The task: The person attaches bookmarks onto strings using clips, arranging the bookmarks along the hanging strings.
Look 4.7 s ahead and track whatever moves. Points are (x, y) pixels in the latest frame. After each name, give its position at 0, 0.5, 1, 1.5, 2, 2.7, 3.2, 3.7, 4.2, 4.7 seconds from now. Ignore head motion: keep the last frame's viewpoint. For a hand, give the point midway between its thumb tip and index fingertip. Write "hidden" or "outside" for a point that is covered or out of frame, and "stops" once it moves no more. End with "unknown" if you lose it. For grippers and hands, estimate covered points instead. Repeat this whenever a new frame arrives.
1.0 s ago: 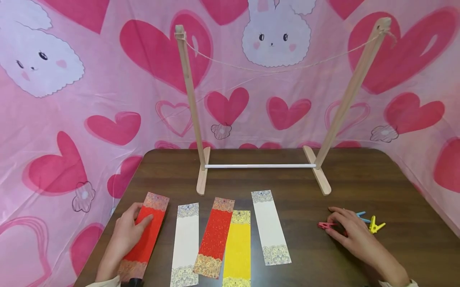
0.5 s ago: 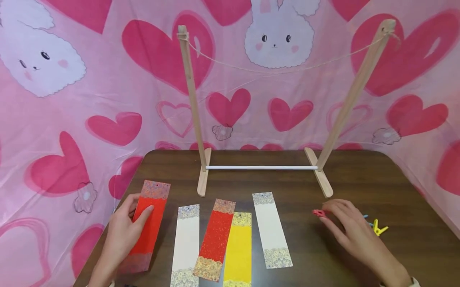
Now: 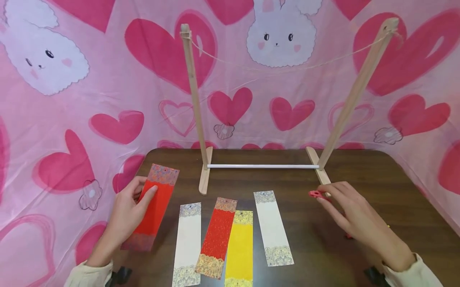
red bookmark: (152, 208) (154, 193) (154, 177) (163, 154) (171, 130) (182, 100) (189, 91) (192, 91) (192, 90) (184, 96)
red clip: (316, 194) (299, 176) (294, 162) (286, 140) (270, 111) (232, 51) (206, 37) (205, 39) (201, 36) (200, 46)
left hand: (153, 188) (154, 173) (154, 157) (162, 132) (169, 107) (179, 75) (185, 66) (188, 65) (188, 63) (185, 66)
right hand: (320, 199) (304, 176) (299, 165) (292, 144) (275, 111) (237, 50) (216, 36) (214, 39) (212, 35) (208, 42)

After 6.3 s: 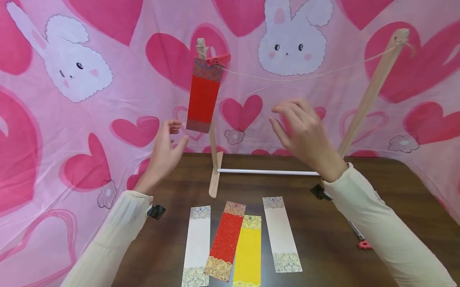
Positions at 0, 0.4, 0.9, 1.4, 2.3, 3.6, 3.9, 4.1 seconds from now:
white bookmark: (198, 246) (198, 246) (198, 246) (198, 246) (198, 246) (203, 253) stops
left hand: (182, 129) (183, 148) (186, 173) (190, 202) (186, 214) (195, 228) (195, 229) (197, 233)
right hand: (273, 114) (284, 141) (305, 170) (330, 194) (367, 228) (369, 232) (374, 232) (374, 232)

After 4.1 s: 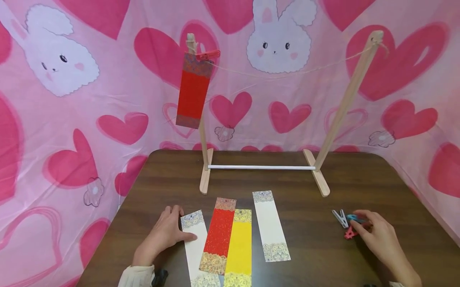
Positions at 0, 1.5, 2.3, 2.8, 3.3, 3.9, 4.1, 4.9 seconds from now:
white bookmark: (197, 248) (200, 238) (189, 220) (190, 222) (190, 222) (192, 208) (191, 207) (194, 191)
red clip: (350, 233) (349, 234) (341, 229) (337, 224) (335, 208) (334, 197) (332, 194) (316, 175)
left hand: (188, 228) (184, 206) (173, 195) (174, 195) (174, 195) (181, 181) (181, 180) (188, 164)
right hand: (355, 221) (348, 226) (347, 230) (344, 230) (339, 215) (341, 198) (339, 198) (324, 176)

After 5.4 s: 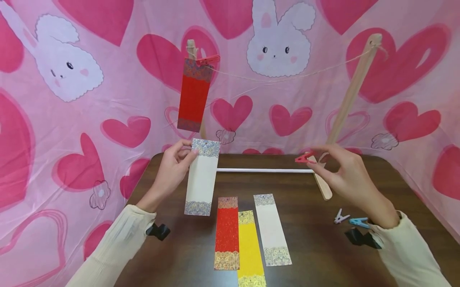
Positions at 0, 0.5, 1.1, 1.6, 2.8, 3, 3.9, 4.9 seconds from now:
white bookmark: (202, 177) (213, 139) (223, 121) (222, 120) (223, 121) (227, 118) stops
red clip: (304, 158) (285, 128) (254, 77) (231, 71) (228, 86) stops
left hand: (196, 150) (207, 110) (220, 90) (220, 90) (214, 102) (208, 110) (203, 146) (202, 181)
right hand: (311, 160) (292, 129) (257, 65) (232, 58) (227, 78) (236, 80) (262, 123) (294, 166)

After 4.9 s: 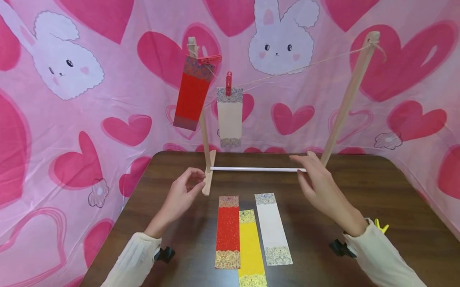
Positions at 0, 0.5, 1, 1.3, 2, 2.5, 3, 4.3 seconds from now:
red bookmark: (229, 230) (229, 230) (229, 230) (229, 230) (228, 230) (228, 231) (233, 242) (233, 225)
left hand: (203, 180) (205, 197) (215, 208) (223, 207) (227, 212) (225, 209) (222, 215) (224, 193)
right hand: (296, 166) (310, 186) (337, 204) (350, 212) (349, 222) (349, 221) (349, 221) (353, 225)

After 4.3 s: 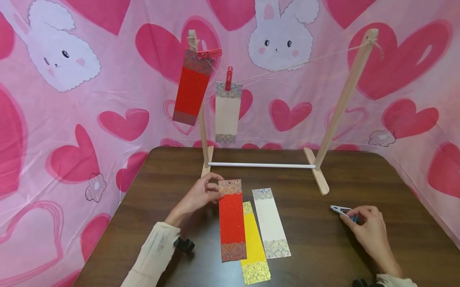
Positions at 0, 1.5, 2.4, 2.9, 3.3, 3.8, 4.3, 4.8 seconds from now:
red bookmark: (232, 219) (239, 203) (241, 168) (249, 153) (258, 137) (266, 126) (257, 131) (258, 131)
gray clip: (340, 210) (345, 187) (324, 158) (311, 136) (298, 113) (278, 62) (259, 81) (259, 88)
left hand: (223, 188) (233, 176) (230, 145) (239, 129) (250, 111) (257, 100) (250, 105) (251, 106)
right hand: (348, 220) (356, 186) (327, 157) (314, 137) (302, 108) (278, 53) (257, 74) (256, 83)

